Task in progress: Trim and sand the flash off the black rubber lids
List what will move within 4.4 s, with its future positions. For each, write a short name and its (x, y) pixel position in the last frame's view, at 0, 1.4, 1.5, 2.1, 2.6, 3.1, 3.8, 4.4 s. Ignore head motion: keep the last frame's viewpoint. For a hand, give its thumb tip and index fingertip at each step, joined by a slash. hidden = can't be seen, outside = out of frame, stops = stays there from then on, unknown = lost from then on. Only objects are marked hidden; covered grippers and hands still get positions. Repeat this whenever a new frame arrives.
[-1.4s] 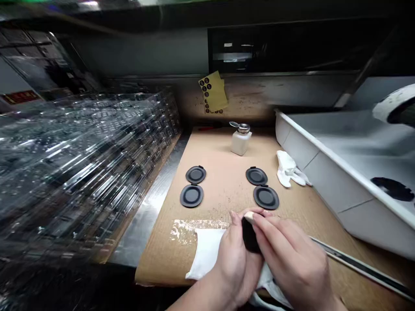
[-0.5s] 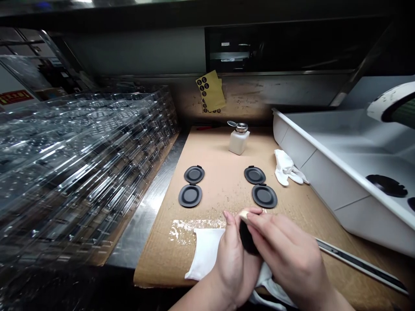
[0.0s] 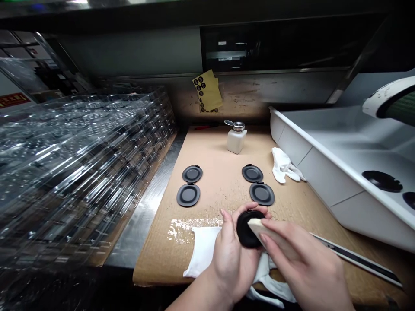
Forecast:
black rubber lid: (250, 228) (252, 226) (247, 232) (254, 231) (258, 231) stops
beige half-round sanding pad: (267, 235) (250, 236) (250, 220) (311, 223) (266, 249) (261, 247) (287, 219) (302, 198)
left hand: (225, 209)/(254, 207) (229, 209)/(258, 212) (228, 209)/(258, 210) (226, 209)/(257, 207) (238, 212)/(263, 213) (236, 210)/(260, 213) (238, 210)/(258, 207) (239, 207)/(258, 207)
right hand: (269, 239)/(263, 226) (255, 244)/(243, 227) (258, 236)/(247, 220) (296, 223)/(302, 204) (275, 258)/(262, 241) (274, 262)/(259, 245) (296, 225)/(280, 216) (312, 207)/(295, 195)

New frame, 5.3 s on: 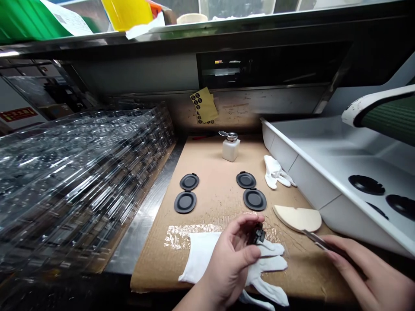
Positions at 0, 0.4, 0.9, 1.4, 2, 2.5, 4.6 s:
black rubber lid: (255, 235) (271, 255) (271, 254) (270, 253) (267, 249) (253, 234) (198, 192)
silver and black utility knife: (337, 253) (338, 267) (331, 265) (331, 265) (334, 253) (333, 247) hidden
left hand: (261, 249)/(255, 218) (294, 279)/(283, 236) (291, 275)/(282, 236) (293, 282)/(282, 237) (289, 274)/(277, 233) (240, 223)/(257, 218) (223, 212)/(245, 211)
right hand: (327, 261)/(320, 241) (347, 281)/(317, 255) (345, 288)/(315, 254) (350, 286)/(319, 263) (351, 276)/(318, 244) (290, 252)/(279, 227) (268, 237)/(250, 207)

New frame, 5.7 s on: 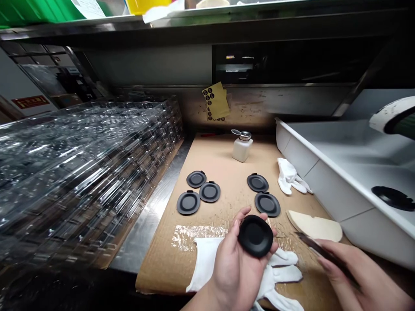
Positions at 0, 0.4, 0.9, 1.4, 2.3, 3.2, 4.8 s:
beige half-round sanding pad: (316, 226) (316, 226) (316, 226) (316, 226) (316, 226) (316, 226) (277, 269)
silver and black utility knife: (331, 257) (269, 245) (266, 243) (267, 243) (267, 245) (327, 263) (358, 278)
left hand: (238, 220)/(246, 210) (237, 221)/(248, 216) (237, 221)/(247, 215) (237, 221)/(248, 215) (239, 222)/(250, 216) (239, 224)/(254, 212) (244, 222)/(263, 220)
right hand: (319, 267)/(316, 246) (267, 255)/(259, 230) (268, 252)/(258, 230) (270, 255)/(259, 231) (271, 258)/(259, 235) (329, 281)/(317, 251) (283, 281)/(269, 262)

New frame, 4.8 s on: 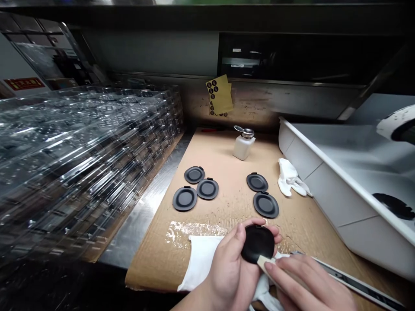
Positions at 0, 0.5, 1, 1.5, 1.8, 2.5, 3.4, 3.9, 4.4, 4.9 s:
black rubber lid: (258, 244) (258, 243) (259, 243) (259, 243) (259, 243) (260, 245) (262, 247) (262, 248) (266, 251) (264, 245)
beige half-round sanding pad: (271, 271) (273, 273) (273, 271) (258, 267) (273, 272) (279, 266) (272, 241) (278, 222) (277, 246) (306, 214)
left hand: (240, 223)/(261, 221) (241, 221)/(262, 222) (243, 222)/(261, 223) (244, 222)/(263, 224) (245, 222)/(263, 220) (234, 219)/(262, 222) (242, 222)/(265, 226) (242, 221)/(267, 221) (245, 221)/(272, 225) (246, 221)/(268, 221)
right hand: (277, 285)/(265, 265) (283, 283)/(267, 261) (286, 285)/(270, 263) (273, 282)/(254, 265) (287, 288)/(267, 270) (292, 279)/(273, 261) (282, 254)/(268, 234) (272, 226)/(269, 210) (287, 252)/(271, 244) (320, 229)/(306, 214)

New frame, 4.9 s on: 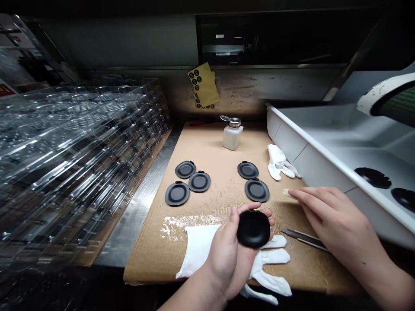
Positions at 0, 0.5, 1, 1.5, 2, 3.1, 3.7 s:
black rubber lid: (254, 228) (250, 228) (247, 228) (248, 228) (250, 230) (252, 233) (262, 219)
beige half-round sanding pad: (293, 194) (290, 204) (303, 212) stops
silver and black utility knife: (318, 244) (318, 244) (323, 247) (326, 246) (317, 244) (327, 250) hidden
left hand: (236, 208)/(258, 205) (237, 210)/(255, 205) (227, 207)/(247, 206) (235, 210)/(248, 203) (236, 210)/(250, 204) (234, 211)/(253, 209) (235, 210)/(265, 220)
right hand: (306, 207)/(293, 195) (289, 217)/(278, 203) (312, 254)/(308, 233) (310, 248)/(309, 230) (306, 245)/(301, 227) (295, 256)/(289, 240) (263, 194)/(255, 197)

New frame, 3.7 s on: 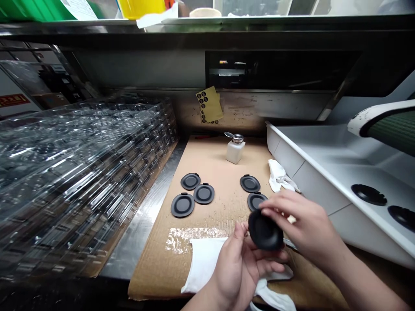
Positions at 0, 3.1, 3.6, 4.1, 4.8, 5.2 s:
black rubber lid: (265, 231) (240, 198) stops
beige half-round sanding pad: (291, 219) (300, 224) (264, 236) (261, 258) (261, 229) (268, 258)
left hand: (240, 222)/(269, 233) (227, 219)/(240, 216) (228, 218)/(245, 217) stops
right hand: (265, 207)/(258, 210) (298, 229)/(289, 212) (267, 245)/(254, 234) (276, 276)/(261, 257) (276, 242)/(260, 225) (286, 278)/(271, 258)

